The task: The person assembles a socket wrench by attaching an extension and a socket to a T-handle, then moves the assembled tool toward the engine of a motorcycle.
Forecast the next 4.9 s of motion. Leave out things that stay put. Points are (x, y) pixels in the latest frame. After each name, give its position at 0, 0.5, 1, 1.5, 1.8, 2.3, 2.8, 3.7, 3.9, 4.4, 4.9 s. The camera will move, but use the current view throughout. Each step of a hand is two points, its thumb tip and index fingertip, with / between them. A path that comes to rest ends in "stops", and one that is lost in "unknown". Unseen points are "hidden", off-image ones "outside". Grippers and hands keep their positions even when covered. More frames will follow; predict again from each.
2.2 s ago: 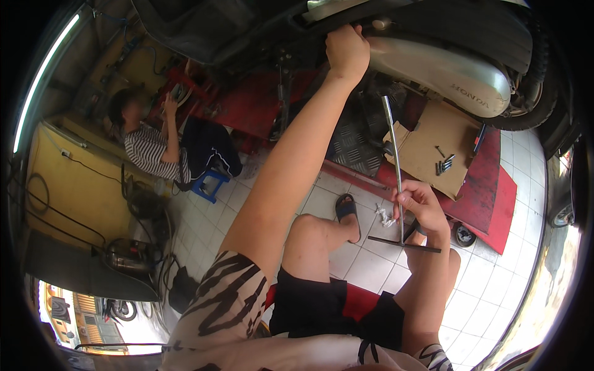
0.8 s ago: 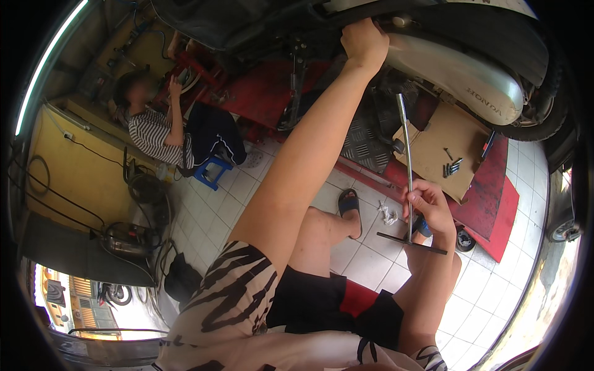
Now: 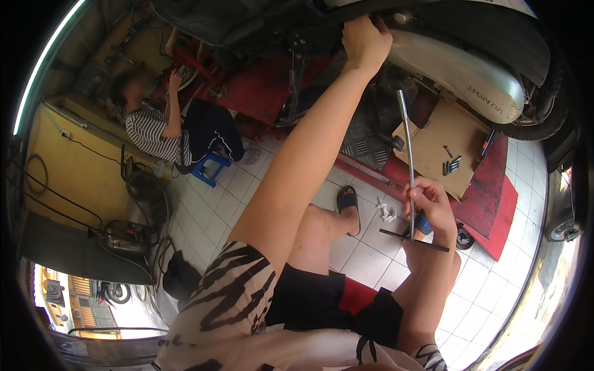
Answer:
metal T-handle socket wrench: (411, 167) (411, 157) (386, 131) (357, 92) (349, 88) (342, 78) (325, 75) (329, 79) (332, 76) (335, 72) (339, 73)
left hand: (380, 22)/(372, 16) (379, 199)/(380, 181) (379, 221)/(378, 202) (353, 158)/(358, 148) (339, 154)/(343, 142) (324, 136)/(329, 126) (292, 119)/(290, 113) (314, 131)/(314, 129) (347, 156)/(343, 144) (297, 132)/(283, 89) (368, 190)/(365, 143)
right hand: (408, 191)/(404, 194) (405, 184)/(401, 186) (382, 142)/(375, 145) (359, 83)/(344, 87) (352, 79)/(339, 85) (349, 70)/(333, 72) (316, 114)/(299, 95) (343, 98)/(311, 72) (350, 94)/(316, 70) (360, 87)/(320, 65) (365, 84)/(325, 65)

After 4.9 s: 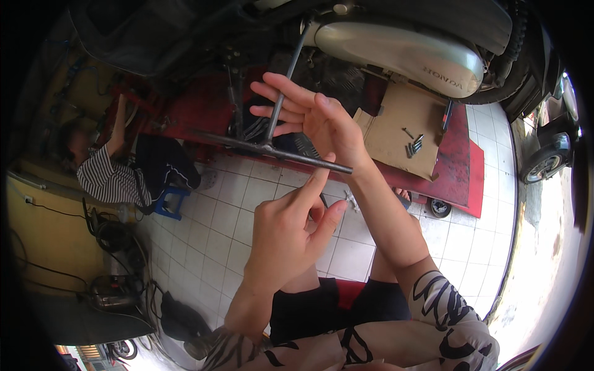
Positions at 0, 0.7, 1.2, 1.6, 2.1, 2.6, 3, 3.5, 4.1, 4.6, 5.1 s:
metal T-handle socket wrench: (284, 85) (286, 84) (289, 83) (293, 83) (296, 82) (291, 85) (288, 85) (290, 86) (293, 85) (290, 86) (295, 86)
left hand: (340, 205)/(326, 156) (321, 207)/(301, 166) (306, 187)/(254, 122) (331, 209)/(311, 160) (291, 182)/(236, 124) (331, 215)/(320, 158) (293, 187)/(249, 139) (321, 211)/(303, 146) (320, 210)/(302, 164) (298, 200)/(242, 133) (294, 200)/(272, 158)
right hand: (317, 93)/(266, 78) (327, 84)/(270, 72) (333, 83)/(275, 70) (335, 81)/(277, 68) (341, 79)/(281, 65) (331, 79)/(277, 66) (329, 79)/(277, 66) (331, 79)/(278, 64) (333, 77)/(281, 64) (332, 78)/(279, 64) (333, 75)/(284, 63)

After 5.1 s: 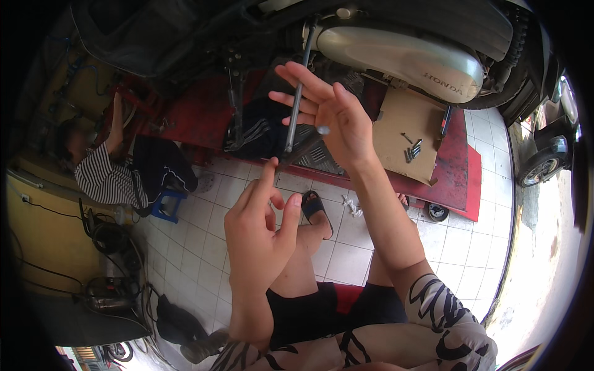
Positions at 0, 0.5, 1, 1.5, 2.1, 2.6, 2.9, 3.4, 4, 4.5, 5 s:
metal T-handle socket wrench: (299, 89) (301, 90) (307, 90) (277, 88) (279, 88) (281, 87) (275, 82) (279, 86) (288, 87) (299, 89) (285, 83)
left hand: (296, 204)/(274, 161) (327, 201)/(281, 136) (343, 218)/(330, 166) (279, 189)/(231, 140) (253, 169)/(217, 139) (230, 141)/(189, 120) (241, 136)/(229, 115) (284, 185)/(279, 154) (316, 200)/(312, 156) (250, 163)/(234, 133) (251, 136)/(250, 120)
right hand: (337, 79)/(288, 67) (342, 79)/(292, 64) (341, 77)/(295, 59) (311, 77)/(274, 63) (310, 76)/(278, 60) (313, 77)/(268, 66) (300, 92)/(259, 79) (311, 82)/(264, 68) (319, 74)/(270, 64) (326, 66)/(273, 59) (311, 66)/(253, 58)

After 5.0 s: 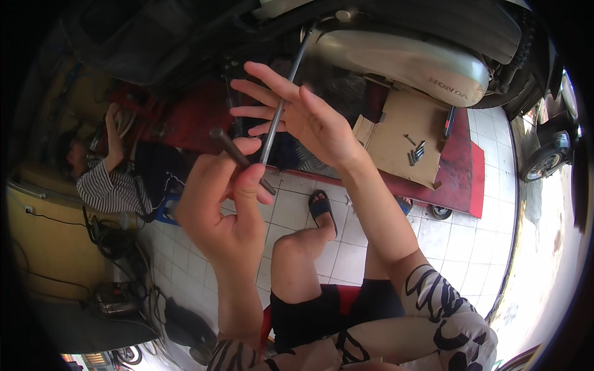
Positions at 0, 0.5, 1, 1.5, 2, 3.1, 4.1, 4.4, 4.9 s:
metal T-handle socket wrench: (283, 99) (267, 106) (274, 112) (269, 110) (275, 107) (283, 101) (284, 104) (287, 101) (290, 106)
left hand: (251, 160)/(248, 142) (273, 197)/(284, 154) (275, 197)/(282, 173) (311, 212)/(297, 183) (195, 180)/(211, 148) (299, 214)/(253, 147) (341, 220)/(333, 181) (287, 194)/(277, 171) (336, 220)/(328, 179)
right hand: (311, 81)/(248, 69) (295, 98)/(231, 102) (284, 84)/(228, 86) (286, 77)/(229, 73) (292, 73)/(233, 69) (303, 62)/(242, 58) unknown

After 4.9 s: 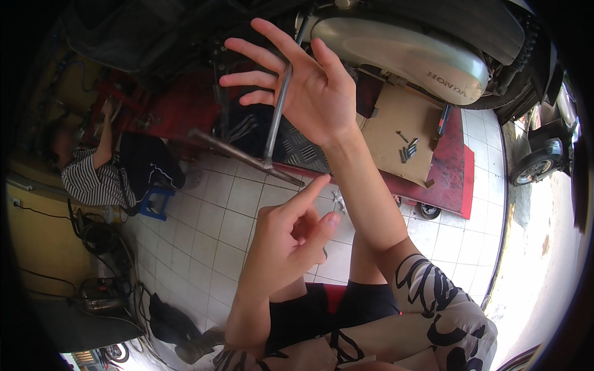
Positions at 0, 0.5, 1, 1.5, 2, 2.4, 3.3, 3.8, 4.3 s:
metal T-handle socket wrench: (283, 90) (279, 89) (286, 92) (283, 90) (289, 86) (269, 89) (267, 86) (277, 85) (270, 87)
left hand: (327, 216)/(320, 171) (306, 210)/(264, 141) (270, 186)/(229, 139) (277, 185)/(261, 158) (278, 171)/(274, 139) (267, 164)/(270, 134) (296, 201)/(275, 136) (232, 162)/(207, 126) (314, 204)/(307, 167)
right hand: (324, 32)/(255, 24) (320, 34)/(254, 26) (322, 35)/(261, 25) (318, 36)/(265, 23) (323, 36)/(270, 20) (287, 52)/(218, 57) (331, 35)/(248, 23) (354, 34)/(263, 16) (347, 35)/(261, 19)

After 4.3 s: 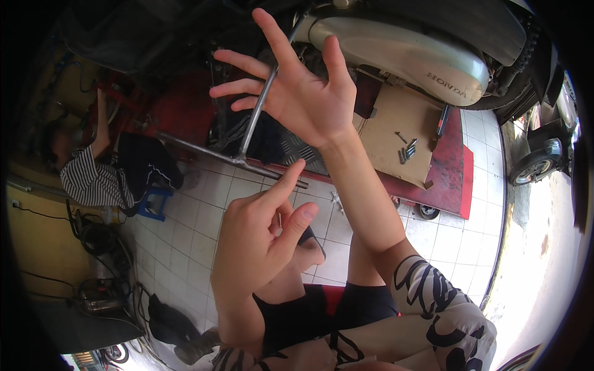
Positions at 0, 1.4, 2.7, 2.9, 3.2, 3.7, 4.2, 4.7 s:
metal T-handle socket wrench: (265, 88) (270, 84) (306, 128) (347, 163) (386, 195) (436, 187) (421, 185) (386, 182)
long dark bolt: (401, 137) (401, 137) (401, 137) (401, 137) (401, 137) (404, 138) (367, 116) (365, 44)
left hand: (311, 207)/(304, 170) (272, 163)/(243, 121) (307, 212)/(317, 192) (333, 255)/(360, 242) (372, 260)/(394, 244) (390, 138)/(398, 132) (365, 120)/(366, 123) (354, 53)/(353, 48)
right hand: (345, 34)/(257, 18) (354, 30)/(269, 6) (303, 95)/(252, 100) (331, 163)/(310, 185) (381, 182)/(381, 208) (447, 173)/(436, 198) (429, 176)/(422, 205) (384, 186)/(390, 209)

